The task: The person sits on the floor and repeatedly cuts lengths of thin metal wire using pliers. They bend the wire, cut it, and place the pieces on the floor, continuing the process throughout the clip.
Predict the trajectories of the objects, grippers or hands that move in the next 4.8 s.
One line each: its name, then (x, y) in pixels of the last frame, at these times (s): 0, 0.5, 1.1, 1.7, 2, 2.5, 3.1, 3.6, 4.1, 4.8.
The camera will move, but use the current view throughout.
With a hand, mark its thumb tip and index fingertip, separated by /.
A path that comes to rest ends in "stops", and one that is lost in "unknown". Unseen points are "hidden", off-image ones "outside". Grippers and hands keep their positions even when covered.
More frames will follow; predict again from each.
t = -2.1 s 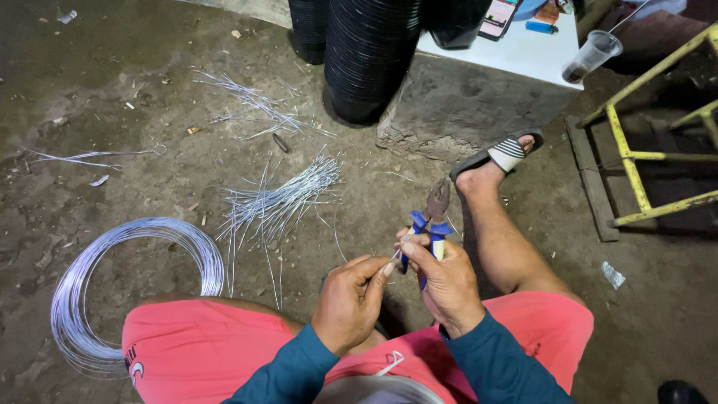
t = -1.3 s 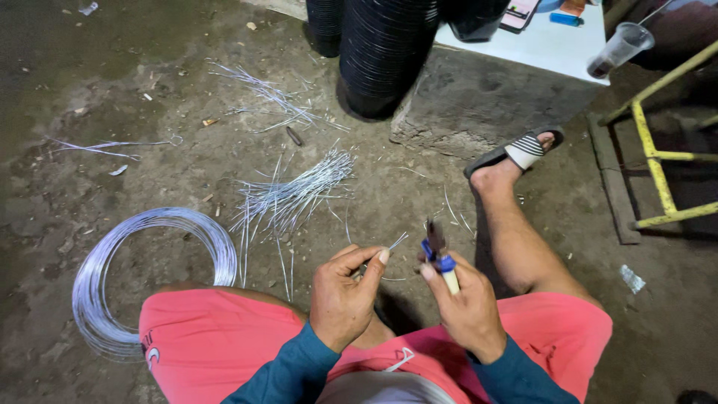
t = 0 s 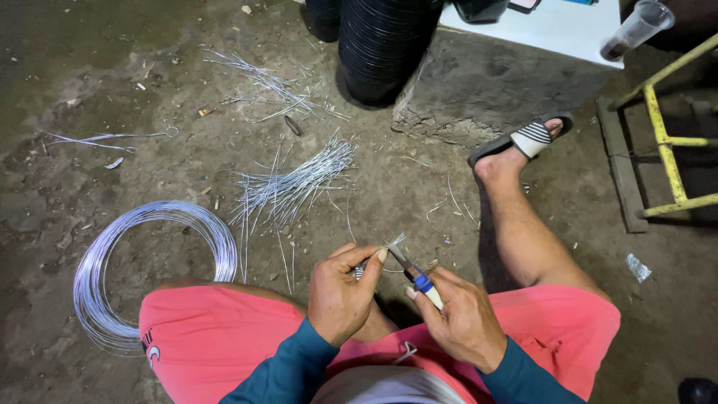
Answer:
blue and white handled pliers: (417, 277) (418, 275) (439, 294) (420, 285) (438, 257) (450, 270) (446, 275) stops
twisted silver wire piece: (388, 246) (389, 245) (415, 251) hidden hidden hidden hidden hidden hidden hidden
long curved silver wire: (349, 222) (349, 222) (349, 222) (349, 222) (349, 222) (345, 206) (437, 227) (460, 190) (447, 188) (412, 203)
thin bent silver wire: (283, 259) (283, 259) (283, 259) (283, 259) (283, 259) (283, 259) (283, 259) (279, 250) (275, 240) (353, 227)
left hand: (383, 255)/(380, 251) (382, 253)/(380, 247) (410, 256)/(405, 259) (316, 93)/(323, 69) (340, 179)/(332, 170) (346, 225)/(337, 225) (416, 270)/(416, 263) (309, 199)/(306, 200) (289, 258)/(274, 257) (311, 211)/(314, 220)
right hand: (414, 294)/(418, 284) (414, 289)/(419, 280) (443, 313)/(435, 320) (425, 296)/(432, 292) (440, 270)/(446, 272) (449, 282)/(454, 277) (435, 208)/(435, 196) (460, 201)/(447, 207) (446, 199)/(432, 202) (405, 218)/(401, 211)

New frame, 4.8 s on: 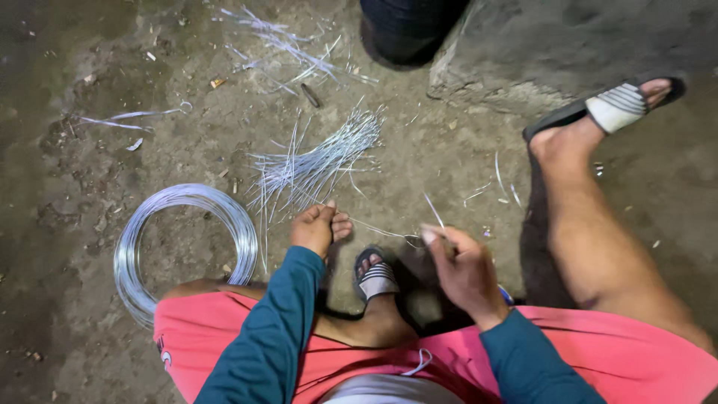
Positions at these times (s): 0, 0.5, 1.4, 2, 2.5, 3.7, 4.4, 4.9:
long curved silver wire: (439, 220) (455, 217) (425, 299) (412, 302) (421, 288) (436, 266) (415, 294) (452, 277)
thin bent silver wire: (376, 229) (374, 246) (366, 203) (361, 193) (386, 234) (398, 254) (354, 220) (382, 211)
left hand: (332, 204)/(337, 214) (326, 220)/(330, 230) (336, 210)/(348, 203) (328, 191)/(345, 185) (377, 228)/(384, 213) (402, 266)/(411, 245) (380, 219)/(394, 219) (365, 215)/(389, 212)
right hand: (430, 236)/(426, 225) (434, 246)/(430, 241) (460, 290)/(424, 276) (460, 292)/(419, 282) (454, 283)/(418, 273) (454, 283)/(431, 270) (434, 303)/(418, 289) (461, 280)/(453, 270)

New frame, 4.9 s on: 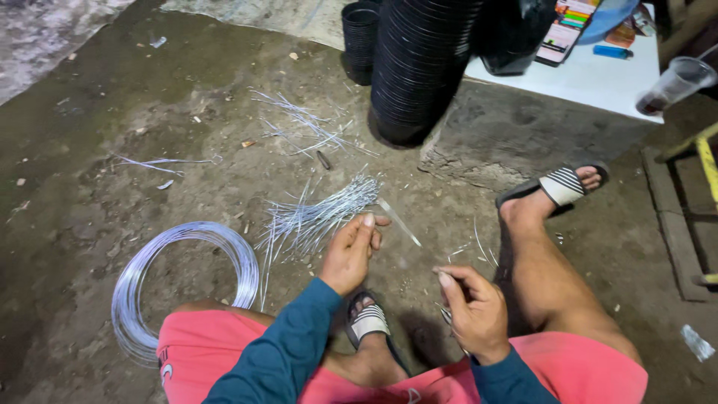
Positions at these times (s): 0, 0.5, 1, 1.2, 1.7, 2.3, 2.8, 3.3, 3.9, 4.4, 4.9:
long curved silver wire: (435, 270) (435, 271) (435, 270) (427, 266) (417, 259) (392, 273) (390, 292) (401, 299) (404, 301) (397, 295) (382, 281)
thin bent silver wire: (387, 209) (388, 211) (384, 221) (388, 229) (378, 224) (358, 221) (304, 186) (283, 185) (274, 185) (315, 246) (319, 242)
left hand: (371, 222)/(388, 225) (371, 222)/(382, 227) (373, 224)/(377, 226) (392, 247)/(389, 241) (412, 270)/(404, 248) (362, 235)/(360, 224) (310, 202)/(320, 190) (275, 190)/(284, 178) (253, 187)/(264, 174) (236, 191)/(247, 179) (244, 186)/(253, 174)
right hand: (442, 279)/(436, 272) (444, 279)/(439, 272) (443, 279)/(438, 273) (435, 278)/(433, 266) (427, 277)/(426, 272) (408, 294)/(412, 291) (408, 307)/(408, 305) (425, 313)/(424, 311) (431, 311)/(430, 309) (414, 313)/(410, 290) (407, 299)/(401, 290)

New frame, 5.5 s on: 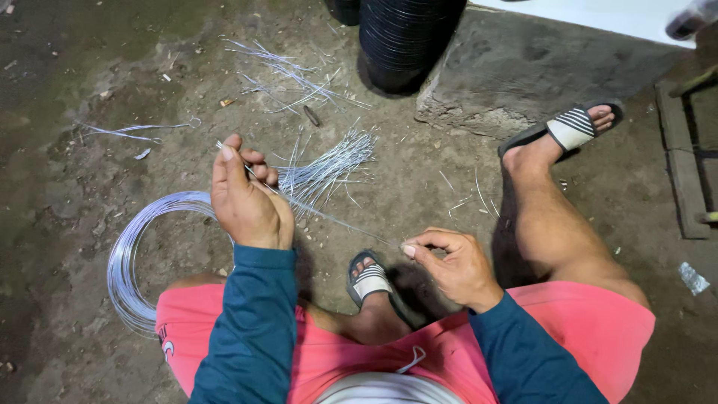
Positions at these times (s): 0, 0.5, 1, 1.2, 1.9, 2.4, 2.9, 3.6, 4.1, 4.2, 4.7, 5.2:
long curved silver wire: (381, 239) (417, 247) (424, 259) (426, 260) (437, 265) (436, 257) (427, 255) (426, 240) (413, 254) (430, 263) (412, 260) (409, 275)
thin bent silver wire: (309, 209) (340, 223) (326, 250) (329, 257) (424, 266) (422, 258) (420, 256) (412, 241) (409, 252) (421, 261) (408, 252) (409, 256)
left hand: (224, 153)/(238, 140) (406, 269)/(408, 240) (403, 277)/(412, 264) (411, 278)/(412, 265) (419, 273)/(423, 261) (416, 265)/(417, 257) (417, 263)/(418, 261) (409, 249)/(409, 245) (405, 259)/(407, 249) (409, 269)/(411, 262) (402, 261)/(402, 252) (402, 263)/(402, 256)
right hand: (412, 250)/(409, 247) (430, 248)/(428, 251) (430, 263)/(430, 268) (436, 263)/(434, 267) (451, 256)/(437, 260) (444, 273)/(438, 245) (442, 265)/(443, 250) (445, 251)/(434, 234) (430, 264)/(432, 256) (434, 244)/(432, 238) (433, 286)/(425, 273) (422, 298)/(417, 289)

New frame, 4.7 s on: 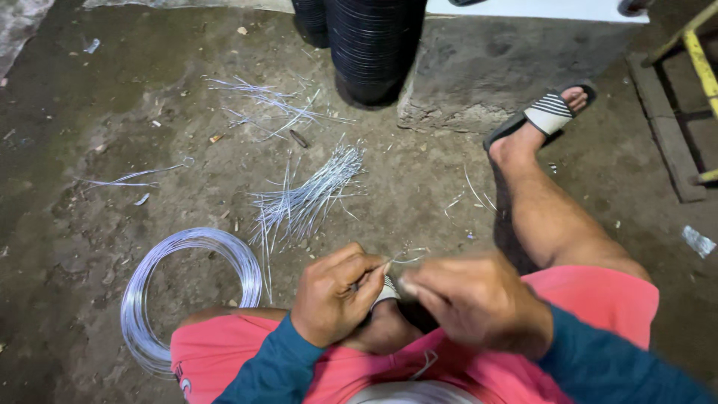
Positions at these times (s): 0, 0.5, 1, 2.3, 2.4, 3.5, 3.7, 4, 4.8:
long curved silver wire: (395, 269) (395, 284) (401, 286) (391, 286) (391, 285) (381, 277) (380, 277) (363, 234) (356, 224)
thin bent silver wire: (390, 263) (392, 266) (400, 269) (389, 263) (389, 261) (378, 253) (374, 247) (353, 207) (349, 189)
left hand: (385, 272)/(385, 263) (386, 274)/(385, 267) (388, 279)/(389, 272) (380, 271)/(378, 268) (383, 268)/(379, 264) (371, 262)/(369, 260) (368, 260)/(372, 254) (349, 216)/(351, 221) (344, 202)/(345, 201)
right hand: (419, 292)/(409, 281) (411, 305)/(405, 298) (415, 300)/(404, 298) (407, 299)/(397, 295) (404, 305)/(397, 293) (399, 308)/(396, 302) (396, 302)/(391, 298) (379, 255)/(370, 263) (377, 238)/(367, 240)

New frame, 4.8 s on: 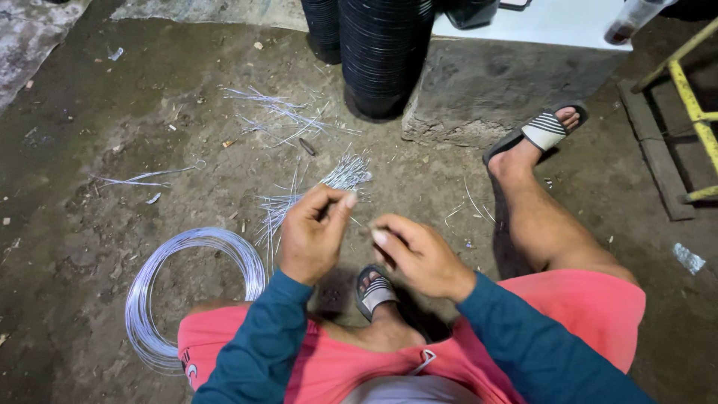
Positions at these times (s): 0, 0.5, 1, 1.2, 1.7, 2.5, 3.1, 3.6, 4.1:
long curved silver wire: (360, 223) (349, 216) (353, 209) (397, 238) (388, 277) (385, 252) (408, 231) (418, 250) (383, 228)
thin bent silver wire: (355, 191) (321, 175) (350, 204) (391, 242) (383, 280) (380, 252) (403, 230) (414, 250) (378, 226)
left hand: (350, 202)/(351, 202) (317, 184)/(313, 184) (345, 214)/(344, 205) (381, 255)/(387, 237) (376, 298)/(374, 288) (318, 265)/(320, 259) (314, 246)/(312, 238) (402, 273)/(410, 247) (387, 245)/(395, 226)
right hand: (380, 237)/(370, 239) (367, 233)/(357, 244) (422, 245)/(414, 225) (428, 226)/(416, 235) (425, 252)/(437, 275) (469, 243)/(473, 263) (479, 236)/(480, 253) (449, 249)/(454, 270) (470, 219)/(453, 216)

